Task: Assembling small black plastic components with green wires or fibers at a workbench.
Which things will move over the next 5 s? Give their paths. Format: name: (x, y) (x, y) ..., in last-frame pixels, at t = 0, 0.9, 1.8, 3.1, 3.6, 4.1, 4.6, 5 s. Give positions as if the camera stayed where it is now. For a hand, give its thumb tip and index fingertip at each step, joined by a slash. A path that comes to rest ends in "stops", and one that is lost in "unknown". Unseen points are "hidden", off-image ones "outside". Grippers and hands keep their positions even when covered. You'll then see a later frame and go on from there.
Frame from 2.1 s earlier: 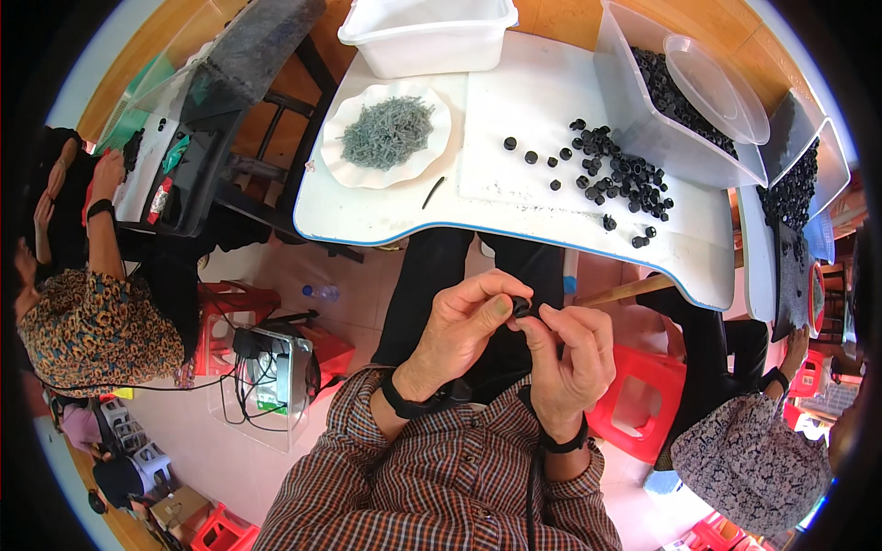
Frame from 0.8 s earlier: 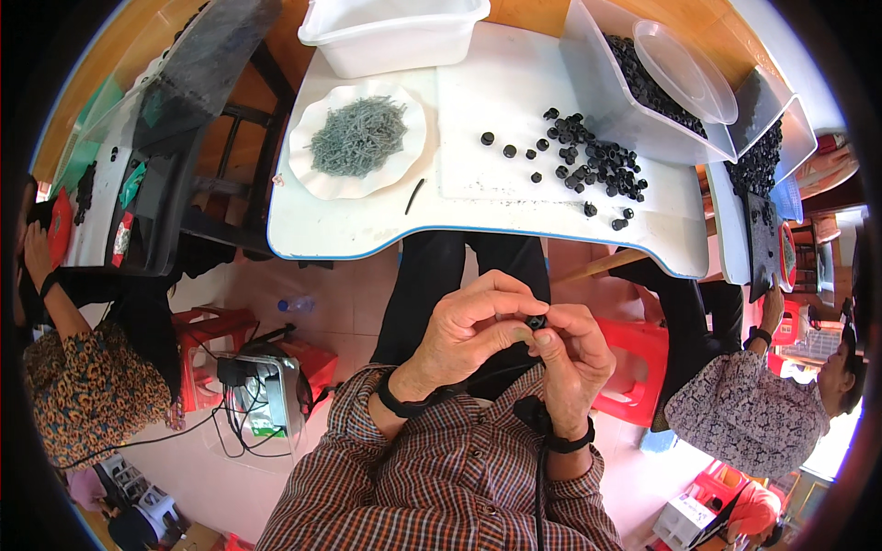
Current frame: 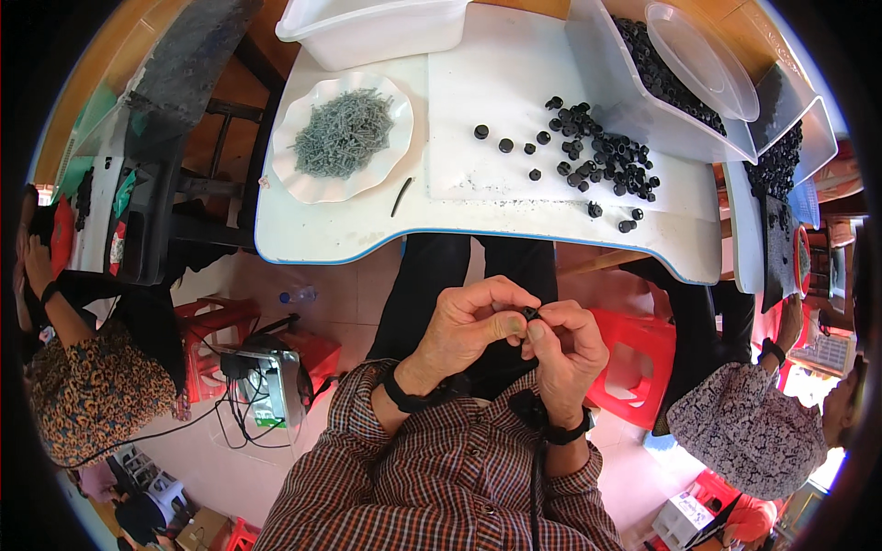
black plastic cap: (529, 313) (530, 328) (535, 324) hidden (544, 326) (543, 323) stops
left hand: (523, 329)/(532, 303) (529, 338)/(532, 314) (533, 329)/(537, 314) (523, 322)/(529, 306) (556, 338)/(552, 318) (556, 331)/(536, 327) (539, 315)/(529, 328) (529, 292)/(539, 325)
right hand: (531, 329)/(543, 318) (544, 319)/(531, 334) (547, 321)/(534, 332) (542, 314)/(521, 329) (558, 320)/(538, 328) (560, 314)/(535, 337) (555, 315)/(540, 329) (550, 325)/(554, 310)

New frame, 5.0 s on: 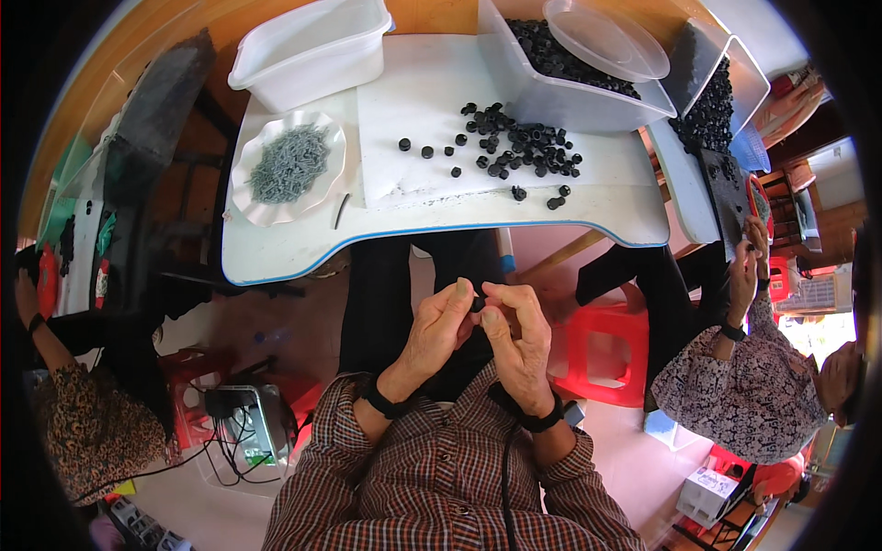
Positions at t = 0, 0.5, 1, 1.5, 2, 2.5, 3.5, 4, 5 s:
black plastic cap: (477, 303) (481, 307) (486, 311) (479, 314) (474, 312) (473, 315) (471, 320) (471, 321) (478, 323)
left hand: (461, 281)/(479, 313) (464, 293)/(483, 305) (489, 322)/(490, 297) (475, 313)/(487, 304) (465, 305)/(480, 298) (464, 312)/(476, 309) (464, 310)/(478, 305) (466, 328)/(476, 307) (475, 329)/(478, 309)
right hand: (486, 309)/(488, 293) (479, 319)/(485, 299) (502, 307)/(481, 322) (494, 318)/(483, 324) (473, 325)/(487, 312) (466, 332)/(483, 322) (470, 332)/(484, 326) (490, 320)/(486, 322) (496, 306)/(480, 334)

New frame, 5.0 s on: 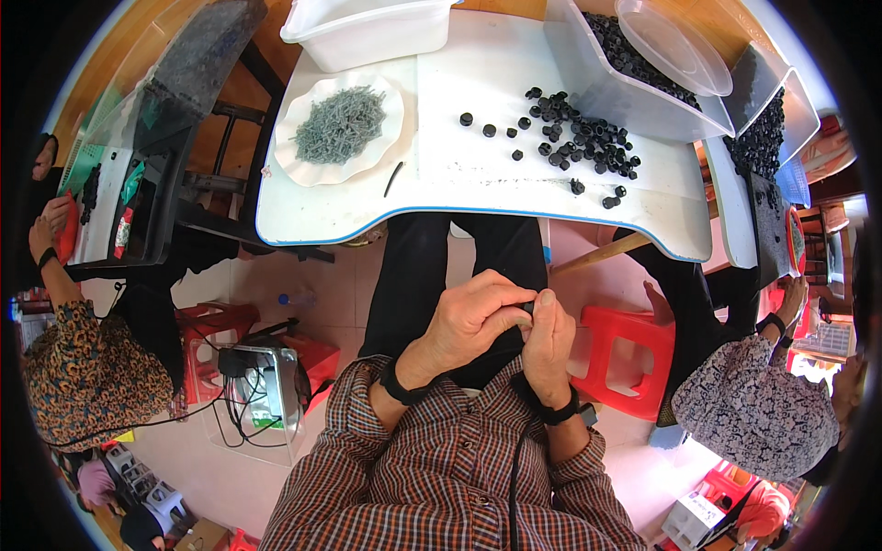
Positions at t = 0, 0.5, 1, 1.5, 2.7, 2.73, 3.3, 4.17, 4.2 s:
black plastic cap: (528, 307) (530, 303) (531, 303) hidden (514, 288) (514, 288) hidden hidden hidden
left hand: (525, 313)/(531, 293) (525, 307)/(531, 293) (529, 310)/(531, 294) (523, 304)/(520, 296) (497, 275)/(512, 284) (497, 276)/(512, 282) (497, 279)/(503, 288) (499, 274)/(508, 281) (500, 275)/(510, 281)
right hand: (547, 292)/(526, 319) (551, 294)/(528, 314) (549, 294)/(527, 316) (534, 292)/(514, 316) (511, 300)/(521, 284) (513, 299)/(522, 284) (508, 299)/(515, 284) (514, 300)/(522, 277) (513, 300)/(523, 277)

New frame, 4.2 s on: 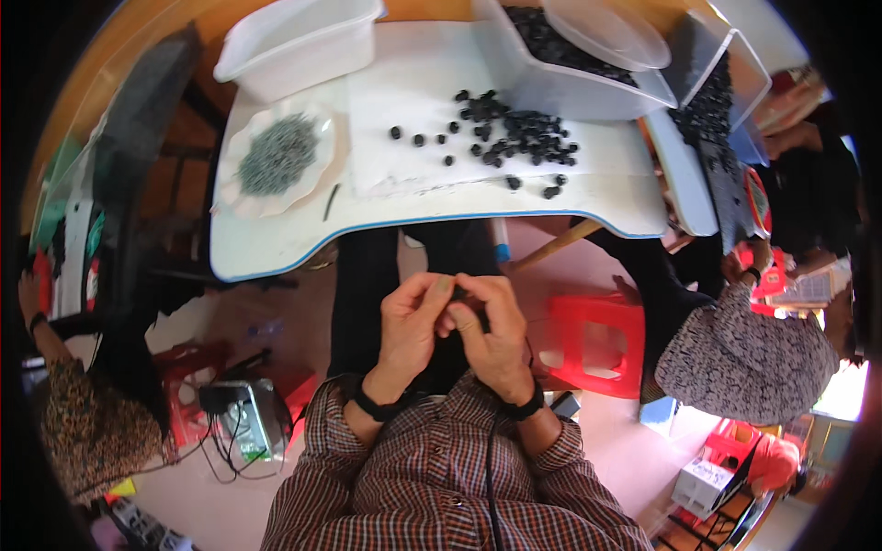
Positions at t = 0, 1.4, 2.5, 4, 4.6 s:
left hand: (441, 281)/(453, 286) (449, 295)/(461, 283) (461, 303)/(465, 294) (465, 302)/(470, 290) (461, 297)/(466, 286)
right hand: (458, 304)/(463, 280) (474, 304)/(479, 281) (473, 308)/(475, 283) (484, 304)/(483, 280) (477, 304)/(479, 280)

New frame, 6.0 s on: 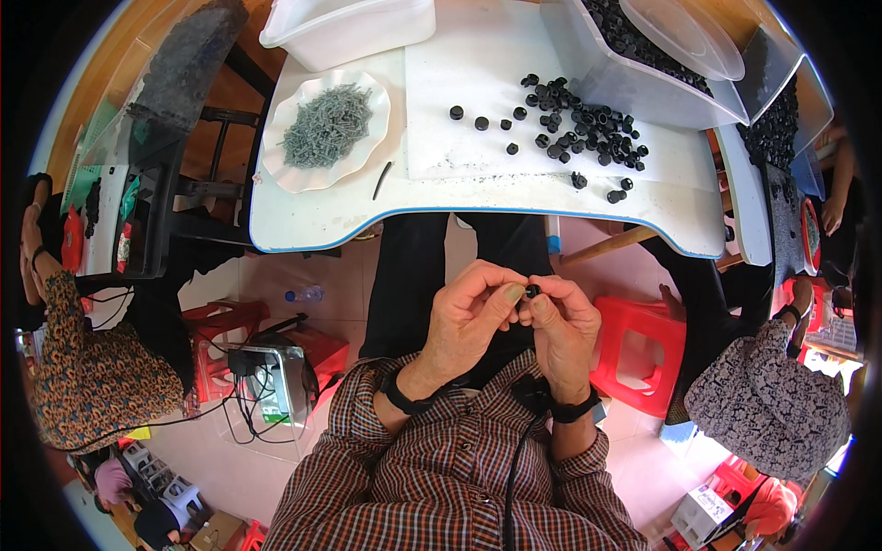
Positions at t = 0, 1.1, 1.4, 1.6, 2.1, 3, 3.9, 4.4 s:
black plastic insert with green wire: (532, 291) (605, 276) (628, 238) (667, 224) (628, 210) (531, 294) (522, 308) (533, 320)
left hand: (515, 290)/(523, 283) (483, 280)/(510, 270) (534, 337)/(552, 324) (558, 398)/(582, 385) (553, 458)/(589, 464) (498, 332)/(515, 320) (491, 300)/(511, 286) (506, 302)/(523, 291)
right hand: (536, 301)/(535, 280) (611, 284)/(604, 264) (638, 254)/(634, 233) (670, 240)/(671, 219) (629, 223)/(633, 205) (535, 308)/(543, 284) (533, 324)/(541, 302) (543, 332)/(549, 314)

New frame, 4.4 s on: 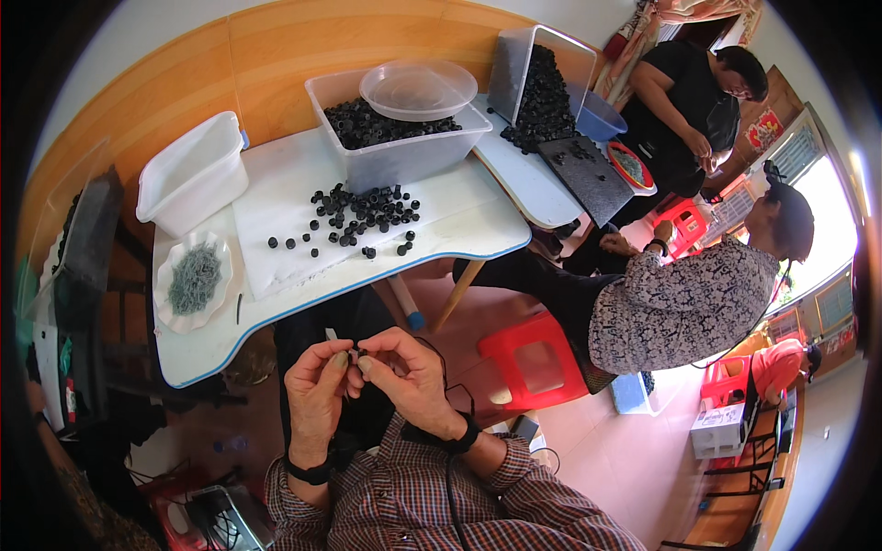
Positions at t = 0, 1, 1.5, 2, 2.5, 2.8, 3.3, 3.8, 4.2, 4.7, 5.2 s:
black plastic insert with green wire: (356, 355) (375, 338) (371, 342) (374, 339) (374, 340) (373, 341) (378, 339) (365, 352) stops
left hand: (339, 355)/(347, 343) (333, 350)/(344, 330) (349, 357)/(357, 340) (344, 353)/(356, 332) (346, 354)/(353, 328) (352, 357)/(359, 334) (331, 350)/(341, 325) (321, 354)/(332, 332) (325, 355)/(335, 332) (338, 359)/(345, 338) (327, 357)/(338, 337)
right hand: (368, 361)/(364, 347) (384, 343)/(376, 328) (379, 346)/(371, 333) (382, 343)/(376, 330) (381, 345)/(377, 332) (379, 346)/(375, 334) (382, 346)/(381, 331) (369, 364)/(367, 345) stops

